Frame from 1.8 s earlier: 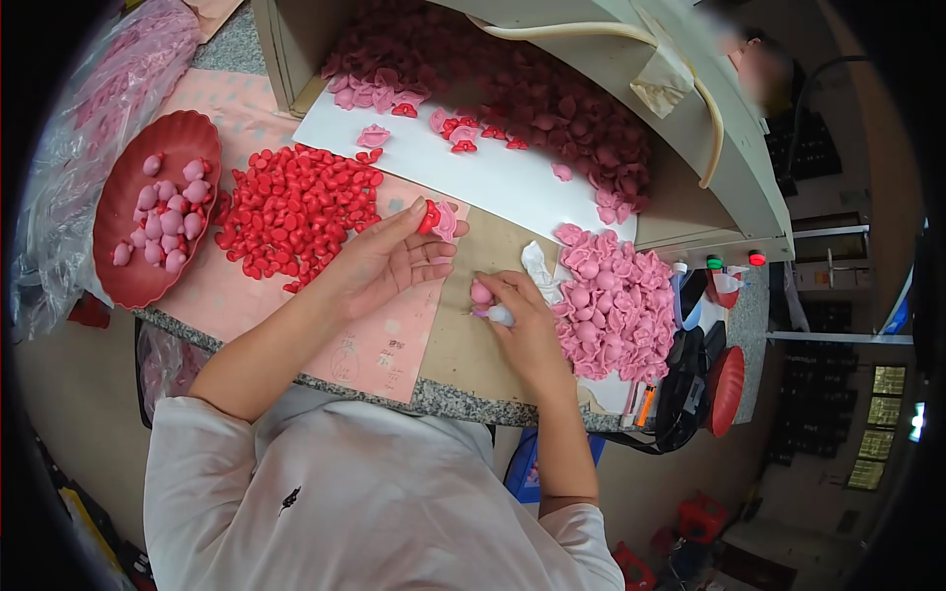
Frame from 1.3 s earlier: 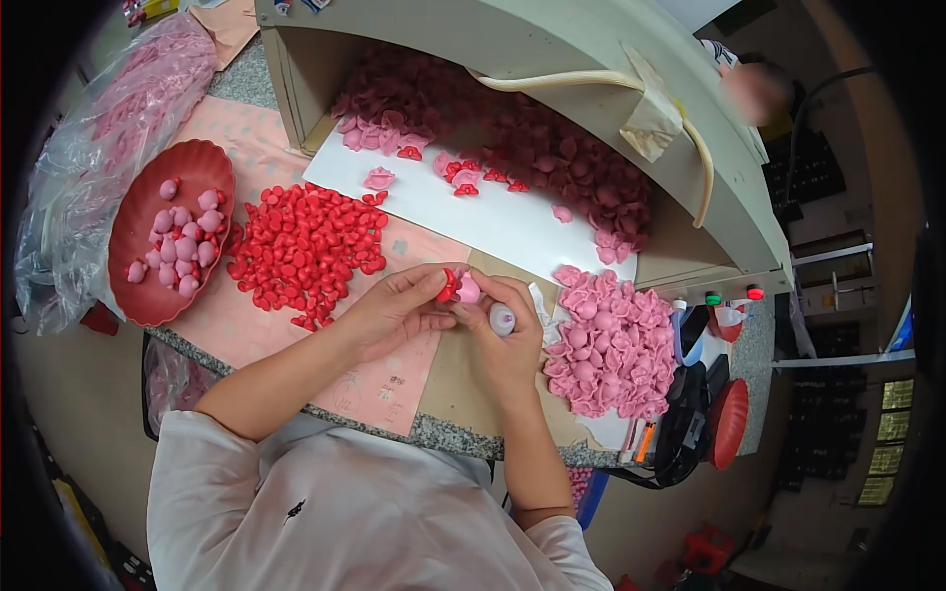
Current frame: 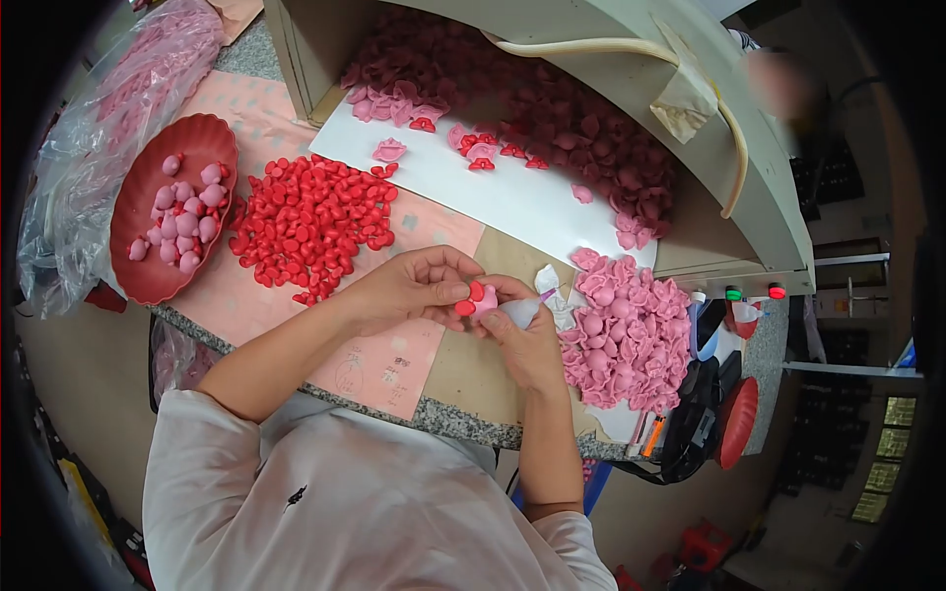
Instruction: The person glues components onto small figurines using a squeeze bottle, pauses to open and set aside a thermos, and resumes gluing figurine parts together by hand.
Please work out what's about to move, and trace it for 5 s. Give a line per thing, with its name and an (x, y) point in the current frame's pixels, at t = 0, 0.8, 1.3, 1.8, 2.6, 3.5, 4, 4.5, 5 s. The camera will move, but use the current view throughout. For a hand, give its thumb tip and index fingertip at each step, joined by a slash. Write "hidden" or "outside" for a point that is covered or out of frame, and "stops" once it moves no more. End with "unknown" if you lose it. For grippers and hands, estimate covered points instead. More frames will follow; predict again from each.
pink figurine body with red feet: (475, 300) (479, 295) (476, 293) (473, 296) (453, 296) (465, 271) (449, 276) (498, 272) (525, 245)
pink figurine half shell: (486, 301) (490, 302) (477, 302) (474, 305) (457, 289) (474, 272) (450, 271) (499, 267) (527, 239)
left hand: (464, 287)/(477, 274) (460, 295)/(482, 274) (461, 314)/(473, 280) (460, 319)/(476, 287) (461, 328)/(476, 281) (473, 297)/(481, 265) (466, 284)/(485, 268) (464, 282)/(491, 271) (446, 291)/(467, 258)
right hand: (480, 312)/(475, 282) (477, 311)/(475, 280) (477, 313)/(481, 280) (472, 320)/(482, 292) (488, 323)/(496, 305) (486, 298)/(499, 271) (501, 303)/(503, 277) (501, 292)/(492, 267) (494, 273)/(487, 249)

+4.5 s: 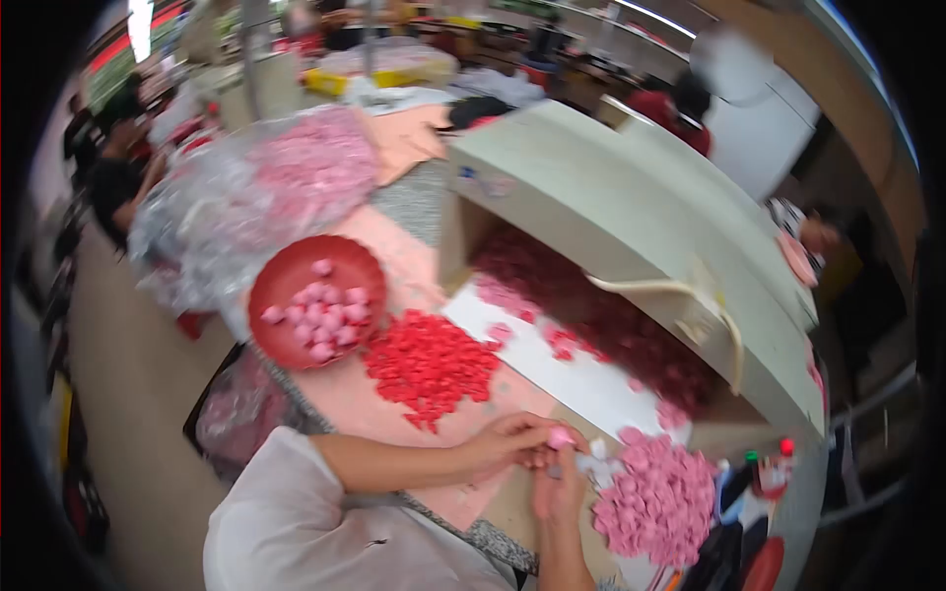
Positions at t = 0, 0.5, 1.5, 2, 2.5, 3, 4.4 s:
translucent glue squeeze bottle: (582, 462) (576, 448) (539, 448) (534, 446) (576, 475) (573, 480) (595, 432)
pink figurine body with red feet: (559, 439) (584, 420) (602, 406) (559, 395) (527, 432) stops
pink figurine half shell: (560, 436) (586, 416) (607, 403) (564, 393) (529, 430) stops
pink figurine body with red feet: (563, 350) (563, 350) (563, 350) (563, 350) (563, 350) (563, 350) (569, 416)
left hand: (541, 431)/(560, 428) (532, 432)/(548, 415) (524, 421)/(537, 408) (489, 407)/(496, 387) (305, 318)/(303, 299) (236, 512)/(185, 494) (558, 425)/(572, 410)
right hand: (564, 444)/(560, 427) (562, 430)/(559, 414) (551, 422)/(562, 397) (548, 428)/(560, 396) (568, 457)/(578, 435) (559, 463)/(568, 439) (577, 422)/(583, 414)

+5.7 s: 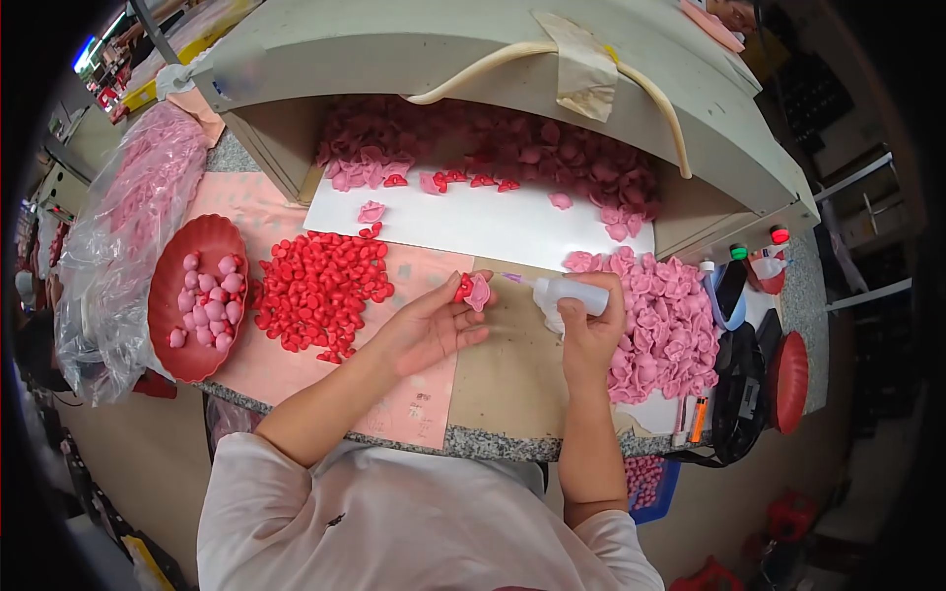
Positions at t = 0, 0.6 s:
translucent glue squeeze bottle: (572, 295) (552, 303)
right hand: (573, 292)/(573, 283) (537, 302)/(553, 294)

